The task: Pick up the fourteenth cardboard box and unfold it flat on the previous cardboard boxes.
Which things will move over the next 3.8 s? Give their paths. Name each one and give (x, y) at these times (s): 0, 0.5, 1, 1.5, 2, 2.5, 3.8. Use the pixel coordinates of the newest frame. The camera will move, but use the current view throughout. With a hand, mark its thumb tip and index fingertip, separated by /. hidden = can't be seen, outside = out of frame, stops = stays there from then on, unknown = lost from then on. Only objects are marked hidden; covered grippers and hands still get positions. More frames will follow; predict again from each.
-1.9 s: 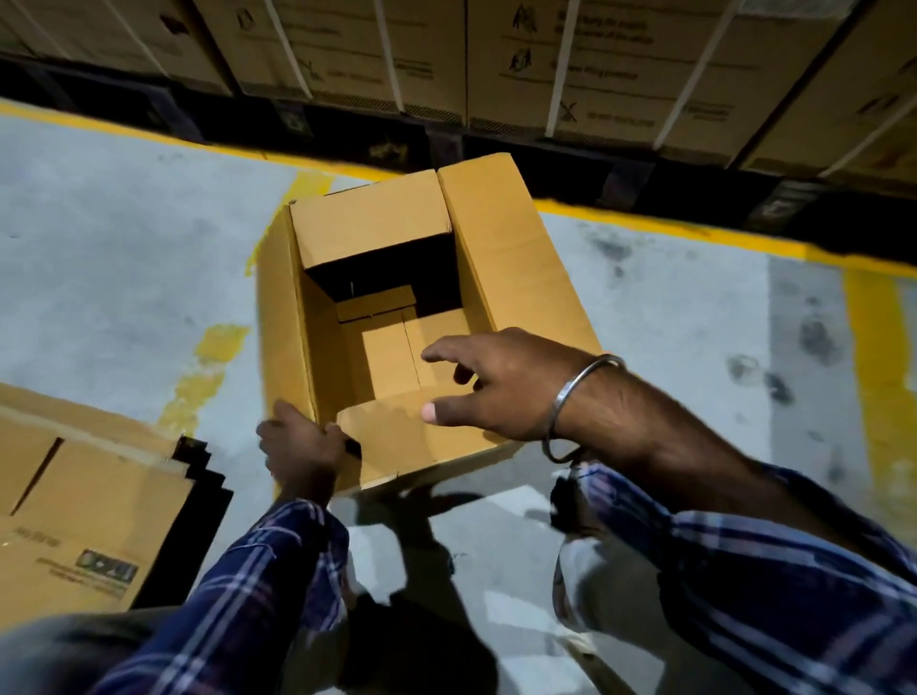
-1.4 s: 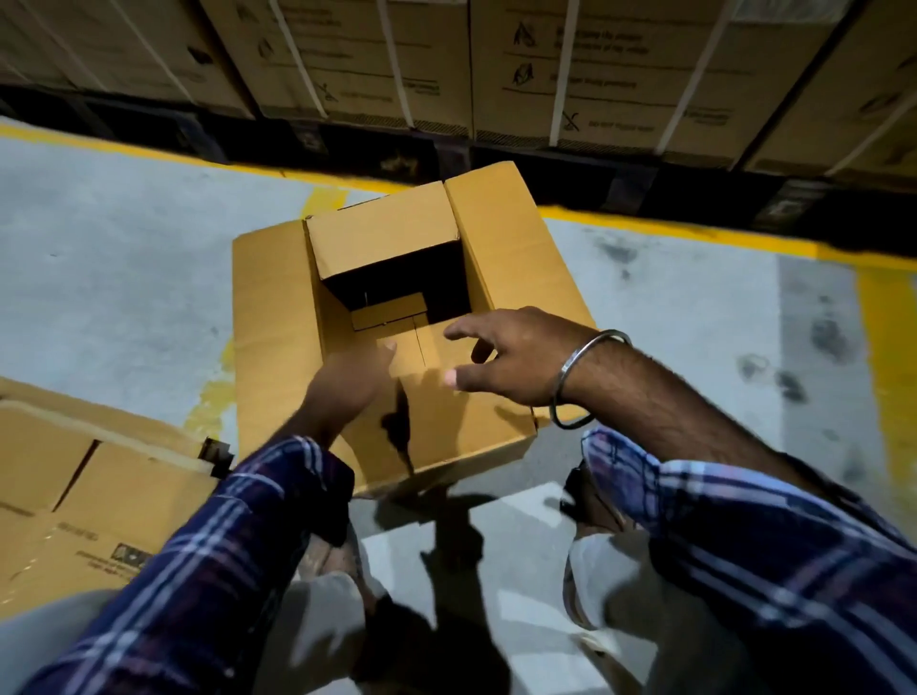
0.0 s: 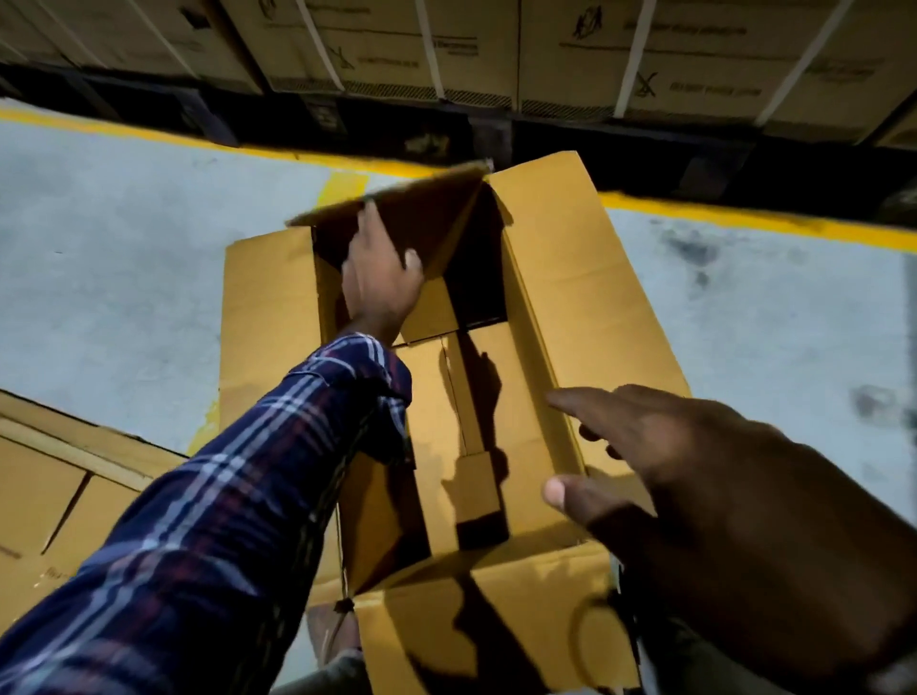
brown boAt cardboard box: (447, 408) (450, 379) (423, 407) (436, 444) (595, 553) (537, 536) (484, 618)
left hand: (414, 250)/(369, 209) (413, 252)/(378, 203) (374, 400)/(295, 346) (352, 497)/(327, 526) (386, 395)/(384, 443) (106, 489)/(160, 472) unknown

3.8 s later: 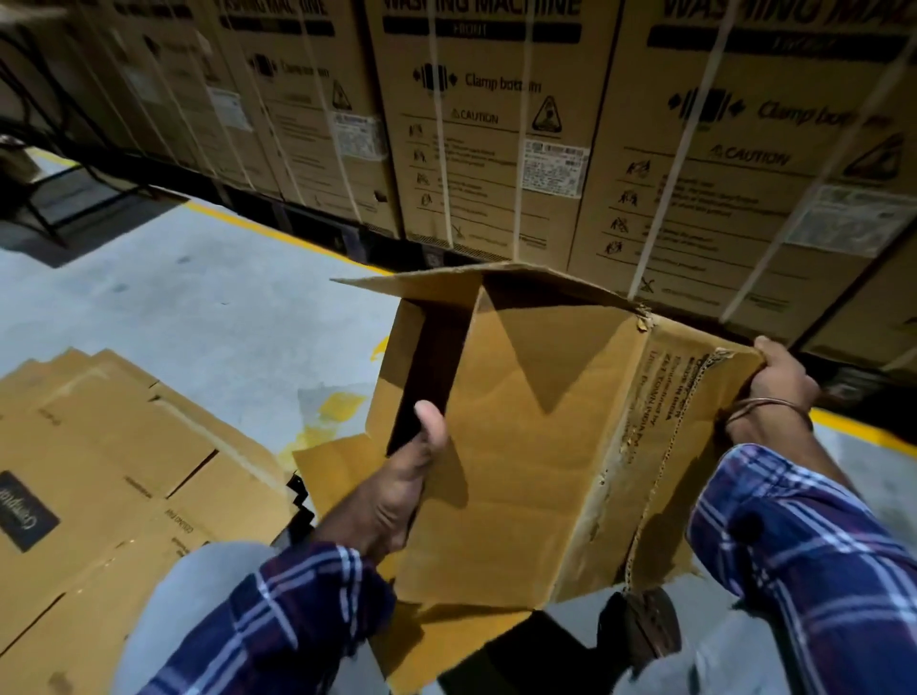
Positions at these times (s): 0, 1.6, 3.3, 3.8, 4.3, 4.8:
brown boAt cardboard box: (537, 444) (494, 476) hidden (578, 447) (548, 495) (554, 444)
left hand: (450, 405)/(514, 424) (494, 377)/(502, 384) unknown
right hand: (757, 337)/(761, 354) (587, 401)/(575, 355) unknown

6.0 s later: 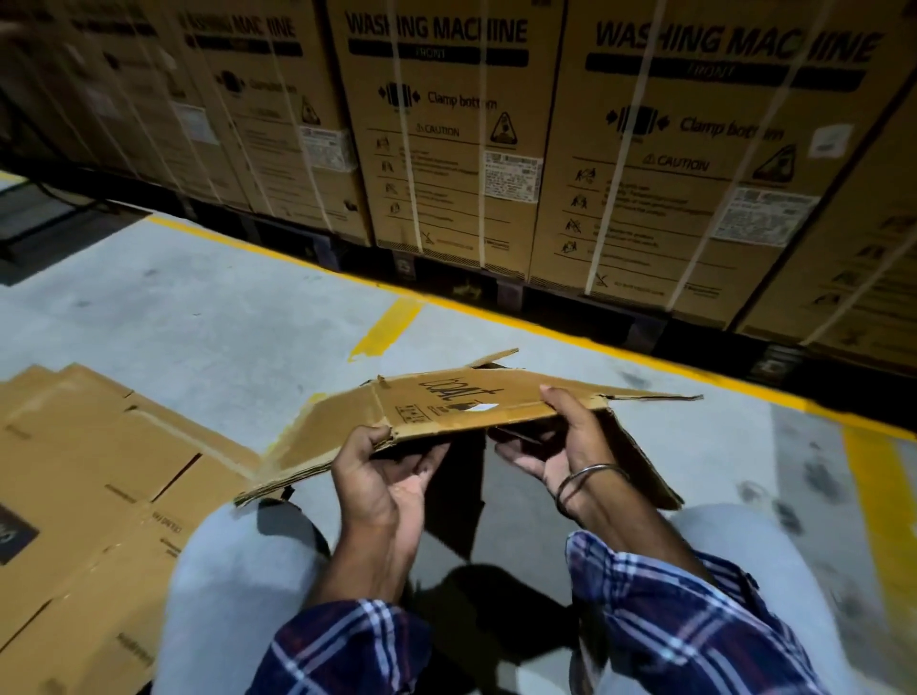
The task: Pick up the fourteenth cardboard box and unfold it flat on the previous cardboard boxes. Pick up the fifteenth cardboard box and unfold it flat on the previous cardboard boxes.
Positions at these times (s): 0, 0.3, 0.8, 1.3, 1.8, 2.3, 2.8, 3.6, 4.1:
brown boAt cardboard box: (451, 408) (442, 394) (456, 405) (279, 360) outside (63, 561) (216, 488) stops
left hand: (393, 433)/(398, 424) (386, 428)/(387, 418) (425, 451)/(417, 435) (202, 423)/(206, 405) outside (150, 642)/(160, 645) (158, 548)/(177, 548) (614, 357)/(612, 345) outside
right hand: (534, 389)/(528, 398) (519, 391)/(523, 391) (533, 415)/(535, 413) (350, 365)/(355, 349) (144, 473)/(138, 475) (97, 517)/(92, 522) (99, 486)/(104, 492) (787, 333)/(760, 329) outside

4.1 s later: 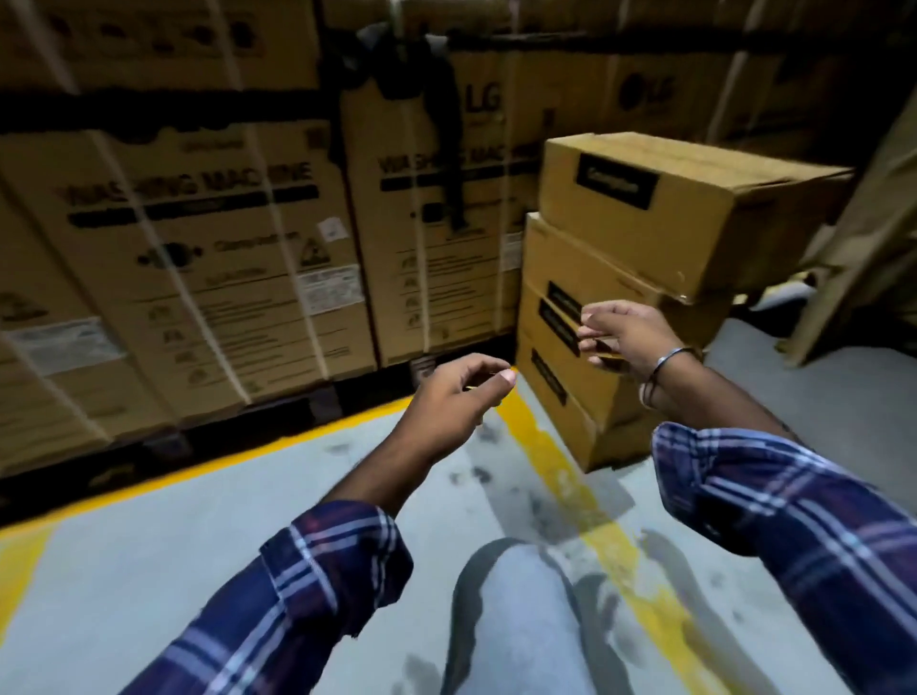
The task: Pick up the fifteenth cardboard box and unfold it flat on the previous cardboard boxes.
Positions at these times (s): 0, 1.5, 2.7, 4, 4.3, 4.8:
brown Crompton cardboard box: (673, 208) (673, 205) (517, 226) (191, 562) (197, 563) (202, 559)
left hand: (511, 371)/(513, 371) (674, 252)/(636, 200) (470, 275)/(414, 228) (200, 601)/(129, 588) (204, 603)/(136, 599) (95, 606)/(117, 619)
right hand: (582, 318)/(583, 316) (768, 168)/(804, 138) (593, 207)/(613, 241) (274, 544)/(317, 497) (294, 539)/(327, 482) (324, 485)/(328, 525)

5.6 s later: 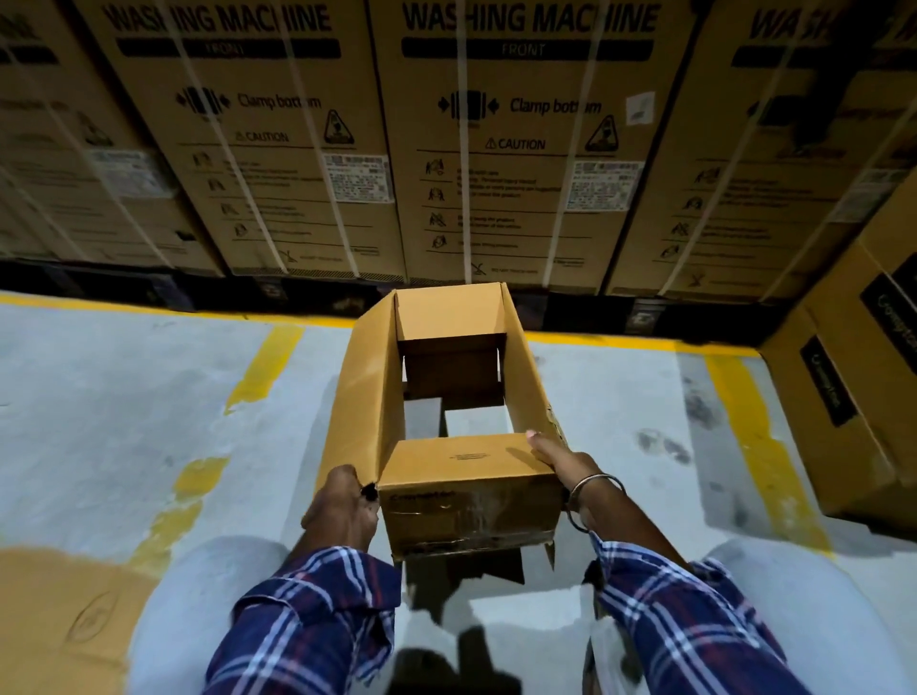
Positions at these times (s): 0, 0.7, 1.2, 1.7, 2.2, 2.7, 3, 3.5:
brown Crompton cardboard box: (456, 418) (456, 421) (463, 427) (478, 432) (494, 457) (474, 416) (460, 424) (443, 408)
left hand: (360, 469)/(350, 481) (386, 460)/(375, 480) (403, 498)/(401, 505) (417, 485)/(414, 522) (428, 499)/(417, 506) (425, 505)/(421, 510) (437, 510)/(432, 519) (454, 515)/(453, 525)
right hand: (527, 427)/(540, 462) (542, 439)/(547, 468) (485, 452)/(506, 438) (499, 514)/(513, 480) outside/(530, 629) (523, 554)/(493, 476) (529, 460)/(556, 424) (512, 466)/(537, 477)

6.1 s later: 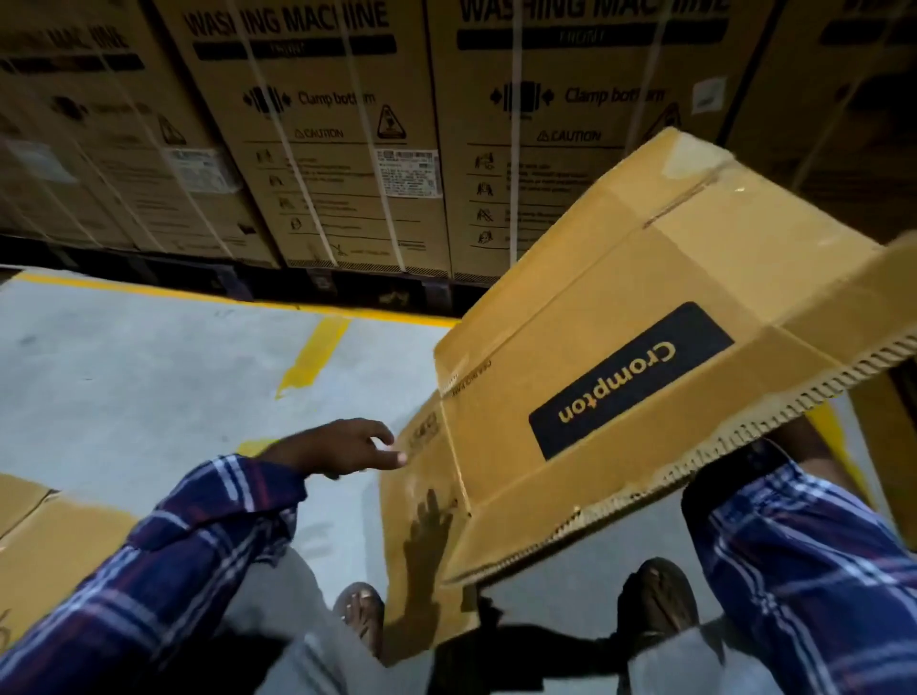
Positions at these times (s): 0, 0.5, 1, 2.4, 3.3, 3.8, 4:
brown Crompton cardboard box: hidden hidden (513, 410) (464, 418) (447, 411) (431, 425) (459, 429)
left hand: (412, 455)/(393, 455) (516, 448)/(531, 486) (439, 429)/(443, 420) (487, 507)/(486, 541) (424, 541)/(396, 512) (383, 481)/(388, 479) (406, 447)/(423, 442)

